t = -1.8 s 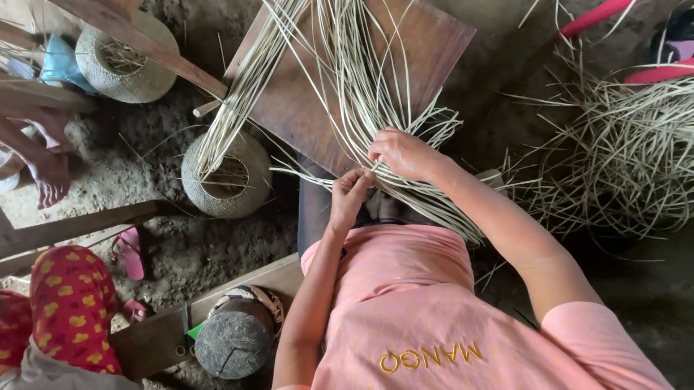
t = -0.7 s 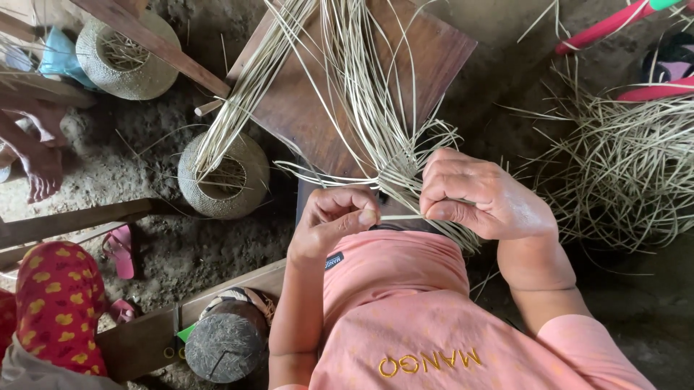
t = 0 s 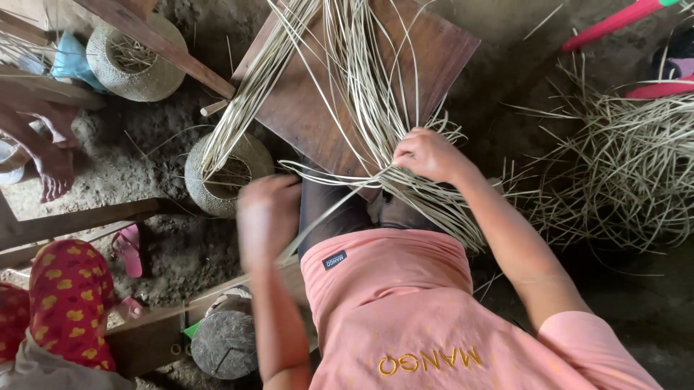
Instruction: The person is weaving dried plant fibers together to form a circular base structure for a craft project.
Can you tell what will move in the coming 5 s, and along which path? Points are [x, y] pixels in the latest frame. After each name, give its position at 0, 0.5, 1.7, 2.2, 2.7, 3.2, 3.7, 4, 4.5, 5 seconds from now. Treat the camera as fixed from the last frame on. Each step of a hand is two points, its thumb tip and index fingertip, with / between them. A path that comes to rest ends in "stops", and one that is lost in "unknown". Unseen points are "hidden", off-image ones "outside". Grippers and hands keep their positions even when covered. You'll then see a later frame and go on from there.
left hand: [290, 196]/[292, 194] [381, 176]/[379, 175] [376, 177]/[381, 176] [376, 175]/[378, 175] [371, 176]/[374, 178] [377, 178]/[377, 179] [375, 177]/[375, 182] [368, 182]/[372, 179] [375, 179]/[372, 179] [379, 173]/[377, 184]
right hand: [393, 165]/[401, 164] [381, 167]/[394, 168] [384, 183]/[384, 180] [389, 175]/[396, 178] [386, 185]/[390, 185] [365, 175]/[368, 177] [373, 181]/[380, 178] [384, 189]/[389, 185] [386, 191]/[392, 186] [393, 182]/[400, 179]

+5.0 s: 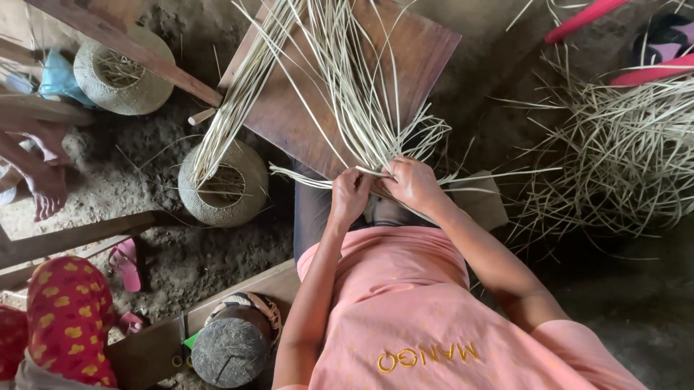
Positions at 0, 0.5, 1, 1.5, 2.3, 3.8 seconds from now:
right hand: [381, 181]/[389, 177] [378, 174]/[378, 174] [363, 169]/[367, 166] [372, 177]/[396, 173] [387, 179]/[393, 178] [380, 181]/[408, 181]

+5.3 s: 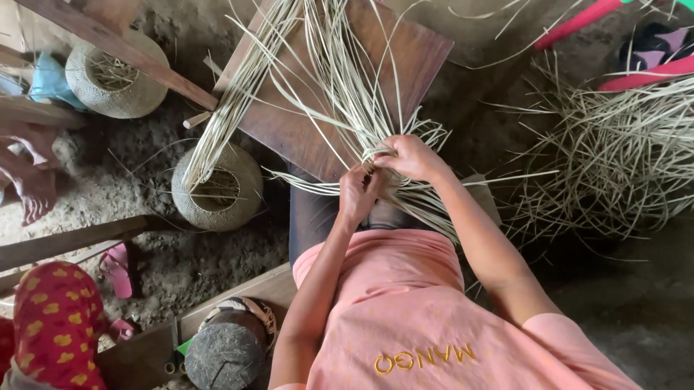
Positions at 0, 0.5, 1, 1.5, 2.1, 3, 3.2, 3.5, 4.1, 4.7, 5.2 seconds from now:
woven fiber base with long loose strands: [384, 167] [386, 167] [389, 167] [390, 169] [388, 166] [388, 169] [394, 166] [394, 169] [396, 168] [401, 168] [395, 168]
left hand: [381, 172]/[376, 181] [379, 171]/[376, 180] [384, 171]/[380, 176] [384, 174]/[382, 175] [387, 173]/[383, 177] [386, 174]/[383, 174] [384, 174]/[379, 174] [385, 176]/[381, 173] [387, 176]/[387, 170] [388, 176]/[384, 167] [386, 173]/[387, 163]
right hand: [374, 166]/[382, 161] [388, 180]/[396, 178] [395, 179]/[407, 178] [395, 184]/[405, 183] [379, 170]/[390, 166] [385, 192]/[407, 181] [399, 174]/[417, 173] [395, 176]/[420, 190] [399, 176]/[400, 167] [387, 211]/[383, 176] [394, 207]/[400, 174]

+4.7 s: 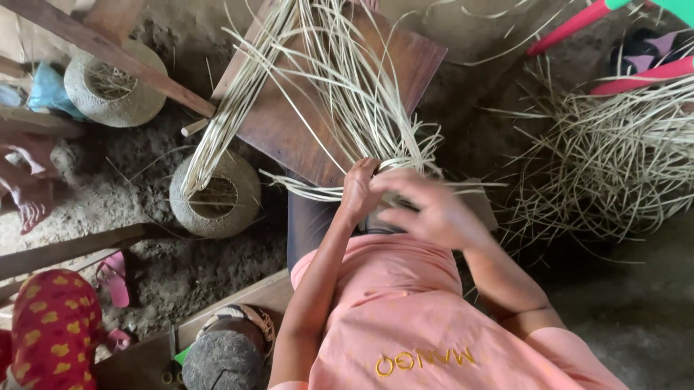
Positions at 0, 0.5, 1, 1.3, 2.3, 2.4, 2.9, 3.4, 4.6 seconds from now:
woven fiber base with long loose strands: [397, 171] [391, 171] [392, 171] [396, 174] [385, 172] [386, 171] [380, 168] [375, 164] [374, 167]
left hand: [384, 179]/[380, 170] [383, 177]/[383, 166] [383, 176]/[383, 165] [385, 170]/[384, 161] [265, 88]/[264, 95] [249, 78]/[256, 96] [364, 171]/[363, 177] [357, 165]/[345, 184] [200, 204]/[197, 197]
right hand: [383, 213]/[378, 179] [390, 210]/[396, 177] [393, 203]/[396, 210] [388, 207]/[389, 215] [384, 199]/[396, 202] [378, 199]/[393, 201] [384, 200]/[386, 198] [477, 297]/[479, 299] [403, 195]/[403, 183]

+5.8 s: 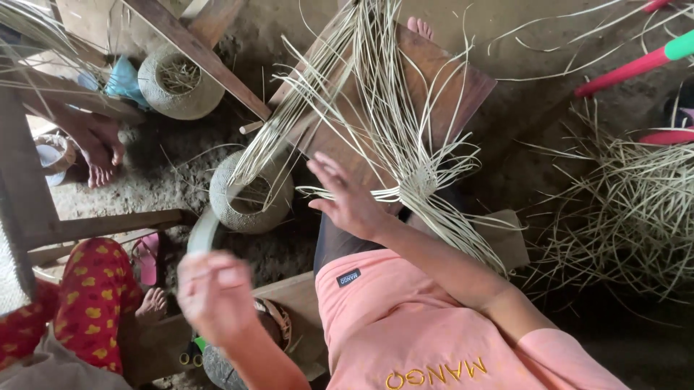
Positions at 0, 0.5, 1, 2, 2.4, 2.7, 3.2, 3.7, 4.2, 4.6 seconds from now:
woven fiber base with long loose strands: [418, 182] [418, 182] [421, 181] [438, 187] [438, 187] [438, 187] [434, 191] [434, 188] [426, 190] [425, 186]
single dried fiber strand: [206, 225] [424, 191] [388, 180] [408, 170] [423, 183] [471, 145] [426, 194] [433, 199] [418, 197] [409, 193]
left hand: [216, 268]/[215, 256] [301, 220]/[304, 217] [376, 184]/[381, 190] [346, 199]/[350, 207] [286, 196]/[288, 207] [357, 191]/[347, 201] [423, 190]/[421, 205] [442, 206]/[436, 196] [401, 200]/[403, 191] [267, 203]/[276, 196]
right hand: [311, 209]/[306, 174] [447, 192]/[442, 204] [389, 180]/[385, 174] [469, 118]/[461, 121] [569, 147]/[567, 143] [608, 164]/[613, 149] [427, 206]/[425, 192] [432, 207]/[434, 210] [441, 203]/[439, 206] [485, 186]/[484, 192]

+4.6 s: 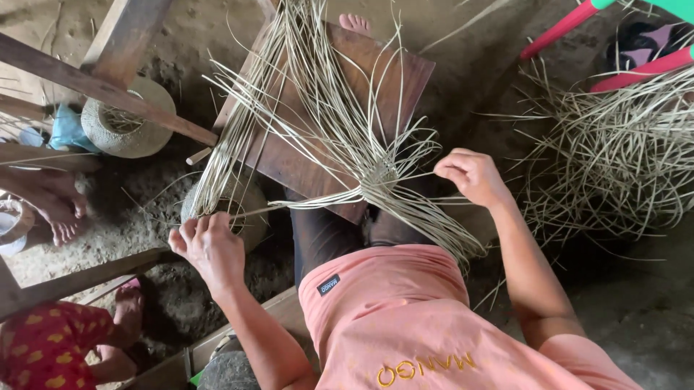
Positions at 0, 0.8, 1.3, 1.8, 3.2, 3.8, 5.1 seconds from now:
woven fiber base with long loose strands: [377, 180] [372, 180] [374, 182] [367, 185] [365, 185] [371, 185] [369, 195]
single dried fiber strand: [363, 190] [356, 187] [391, 147] [345, 201] hidden hidden hidden
left hand: [225, 228]/[233, 219] [358, 187]/[358, 186] [356, 193]/[357, 192] [359, 191]/[360, 190] [357, 189]/[361, 189] [356, 187]/[361, 188] [359, 205]/[357, 200]
right hand: [434, 169]/[435, 174] [371, 167]/[380, 168] [410, 122]/[406, 116] [345, 185]/[350, 185] [347, 183]/[353, 182] [362, 196]/[367, 193] [344, 201]/[353, 201]

